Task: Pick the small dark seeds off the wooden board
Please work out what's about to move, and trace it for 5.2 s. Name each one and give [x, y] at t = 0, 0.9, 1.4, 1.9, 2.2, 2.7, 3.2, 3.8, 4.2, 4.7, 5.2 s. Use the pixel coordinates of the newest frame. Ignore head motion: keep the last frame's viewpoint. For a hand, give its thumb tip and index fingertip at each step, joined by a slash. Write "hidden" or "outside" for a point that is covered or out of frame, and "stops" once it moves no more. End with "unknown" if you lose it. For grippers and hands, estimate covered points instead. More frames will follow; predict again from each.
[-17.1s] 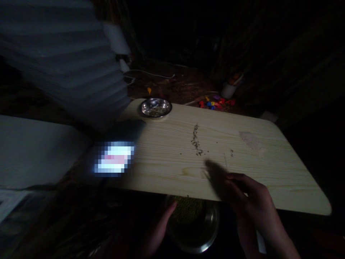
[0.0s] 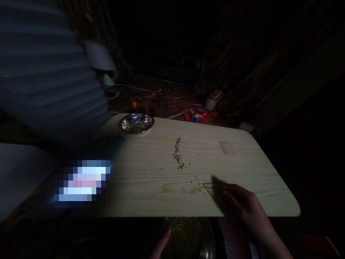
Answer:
steel bowl of green beans: [189, 239] [189, 241] [188, 241] [188, 241] [187, 241] [187, 242] [188, 244] [188, 243] [187, 246] [190, 245] [178, 245]
thin pointed picking stick: [212, 184] [212, 187] [210, 191] [210, 185] [210, 182] [206, 185] [208, 189] [204, 186] [196, 193] [199, 178] [203, 175]
right hand: [226, 194]/[221, 190] [226, 198]/[221, 193] [225, 202]/[219, 197] [222, 194]/[217, 190] [221, 192]/[217, 188] [219, 191]/[215, 188] [223, 196]/[218, 192] [216, 190]/[212, 186] [208, 198]/[203, 196] [213, 187]/[209, 184] [217, 185]/[214, 183]

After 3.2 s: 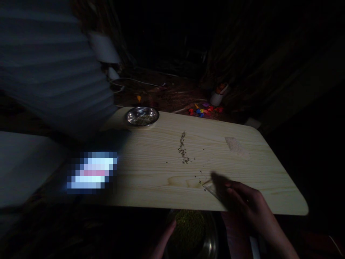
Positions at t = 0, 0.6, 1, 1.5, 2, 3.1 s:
steel bowl of green beans: [192, 235] [192, 234] [191, 236] [193, 236] [182, 235] [183, 235]
thin pointed picking stick: [212, 183] [209, 181] [201, 187] [204, 173] [208, 170] [196, 167]
left hand: [175, 219]/[181, 211] [174, 217]/[181, 211] [172, 214]/[179, 208] [171, 222]/[171, 213] [162, 211]/[171, 207] [164, 212]/[169, 207]
right hand: [228, 191]/[223, 187] [222, 185]/[216, 181] [214, 193]/[208, 190] [218, 182]/[214, 179] [222, 180]/[219, 178] [209, 172]/[205, 170]

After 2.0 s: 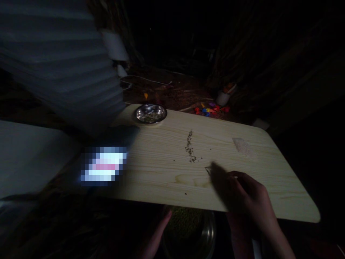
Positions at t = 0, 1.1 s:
thin pointed picking stick: [216, 170] [203, 166]
right hand: [231, 180]/[227, 178] [217, 171]/[213, 169]

